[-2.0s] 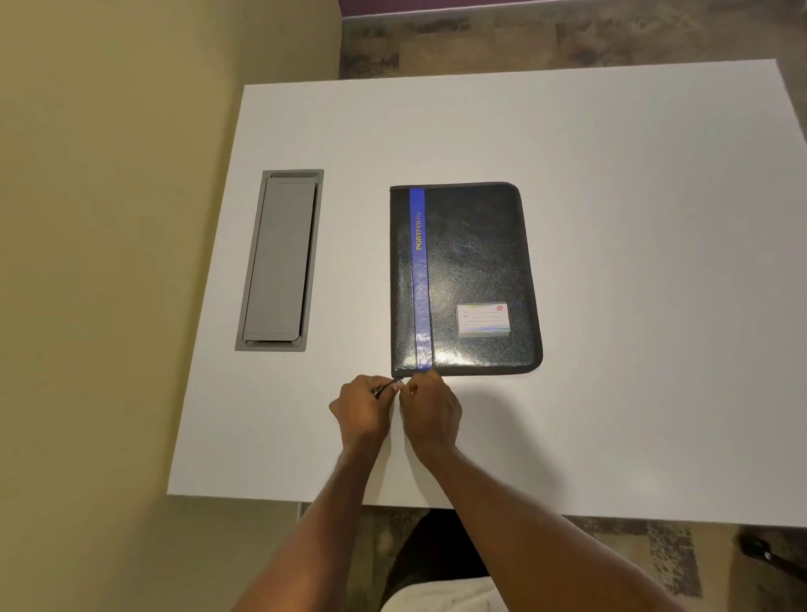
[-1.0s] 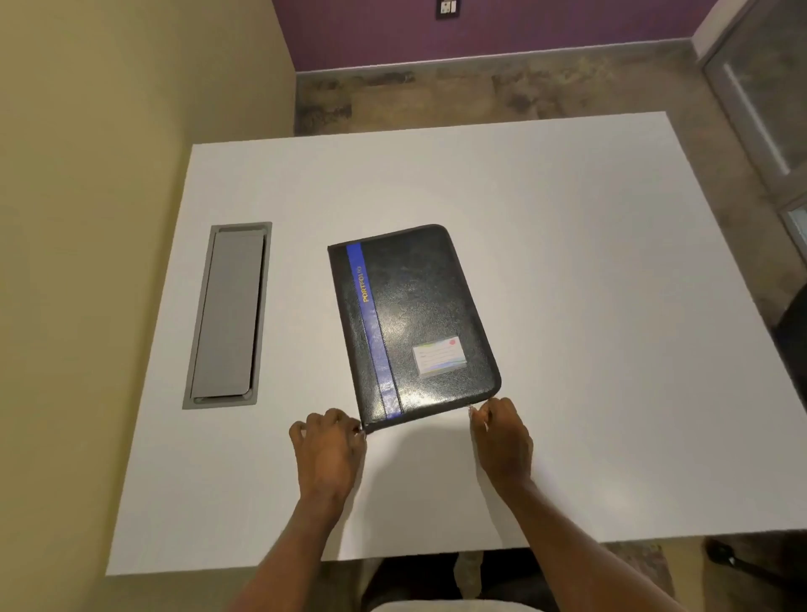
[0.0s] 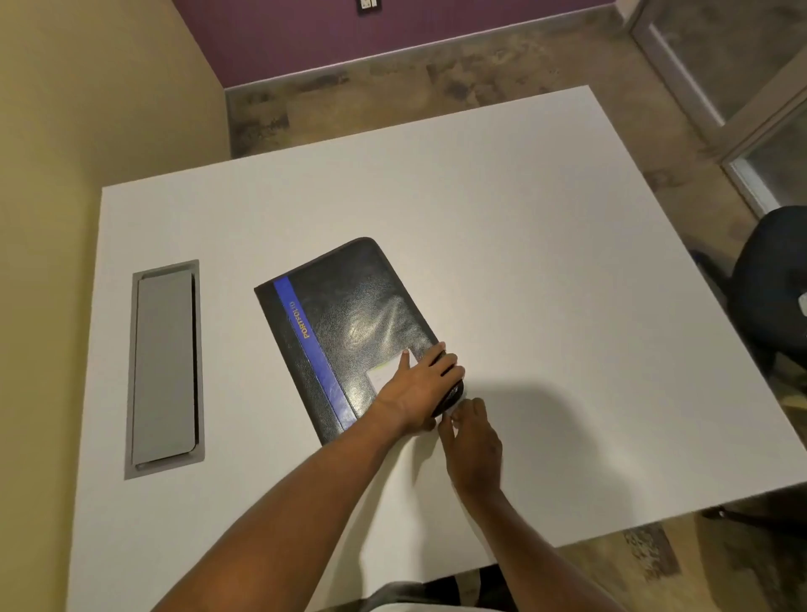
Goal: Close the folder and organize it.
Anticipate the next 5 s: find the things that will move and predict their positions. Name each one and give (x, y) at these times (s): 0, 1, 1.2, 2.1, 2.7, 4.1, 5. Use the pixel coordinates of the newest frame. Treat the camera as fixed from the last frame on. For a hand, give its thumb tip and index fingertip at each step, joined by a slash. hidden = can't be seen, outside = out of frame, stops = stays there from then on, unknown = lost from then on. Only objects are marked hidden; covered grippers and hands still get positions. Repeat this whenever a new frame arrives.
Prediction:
left hand: (427, 427)/(454, 374) (448, 406)/(449, 381) (446, 404)/(449, 380) (426, 414)/(440, 385) (411, 424)/(441, 379) (422, 421)/(436, 371) (432, 427)/(434, 389)
right hand: (450, 416)/(456, 419) (442, 430)/(438, 436) (443, 429)/(441, 432) (423, 427)/(421, 429) (437, 419)/(440, 427) (436, 344)/(440, 341) (416, 308)/(424, 309)

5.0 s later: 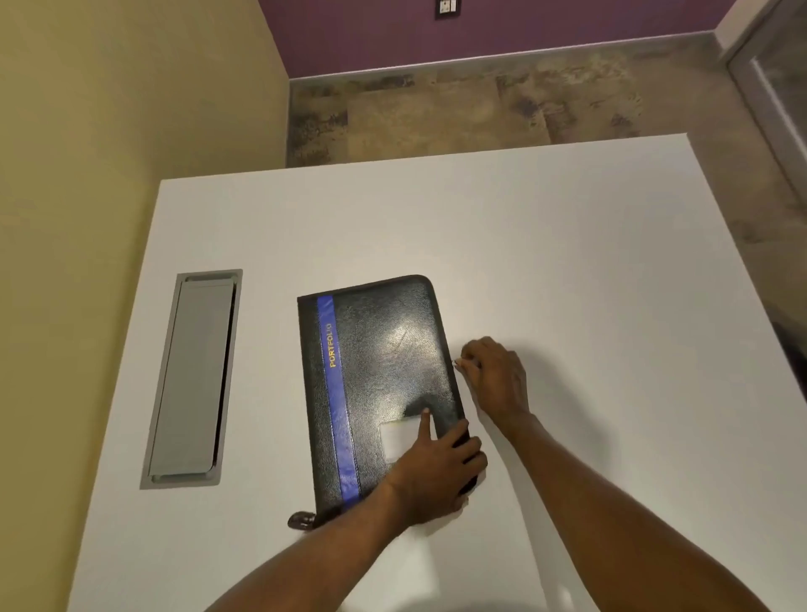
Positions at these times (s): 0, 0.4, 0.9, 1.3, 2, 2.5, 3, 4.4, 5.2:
left hand: (458, 500)/(466, 457) (467, 463)/(464, 420) (463, 333)/(423, 274) (460, 335)/(425, 275) (356, 299)/(321, 276) (348, 298)/(319, 288) (339, 293)/(330, 290) (345, 337)/(316, 305) (335, 391)/(319, 382)
right hand: (460, 364)/(468, 368) (455, 327)/(460, 328) (460, 330)/(463, 334) (456, 293)/(457, 296) (422, 276)/(423, 273) (399, 272)/(399, 272) (413, 264)/(408, 263) (372, 311)/(381, 272) (444, 403)/(459, 381)

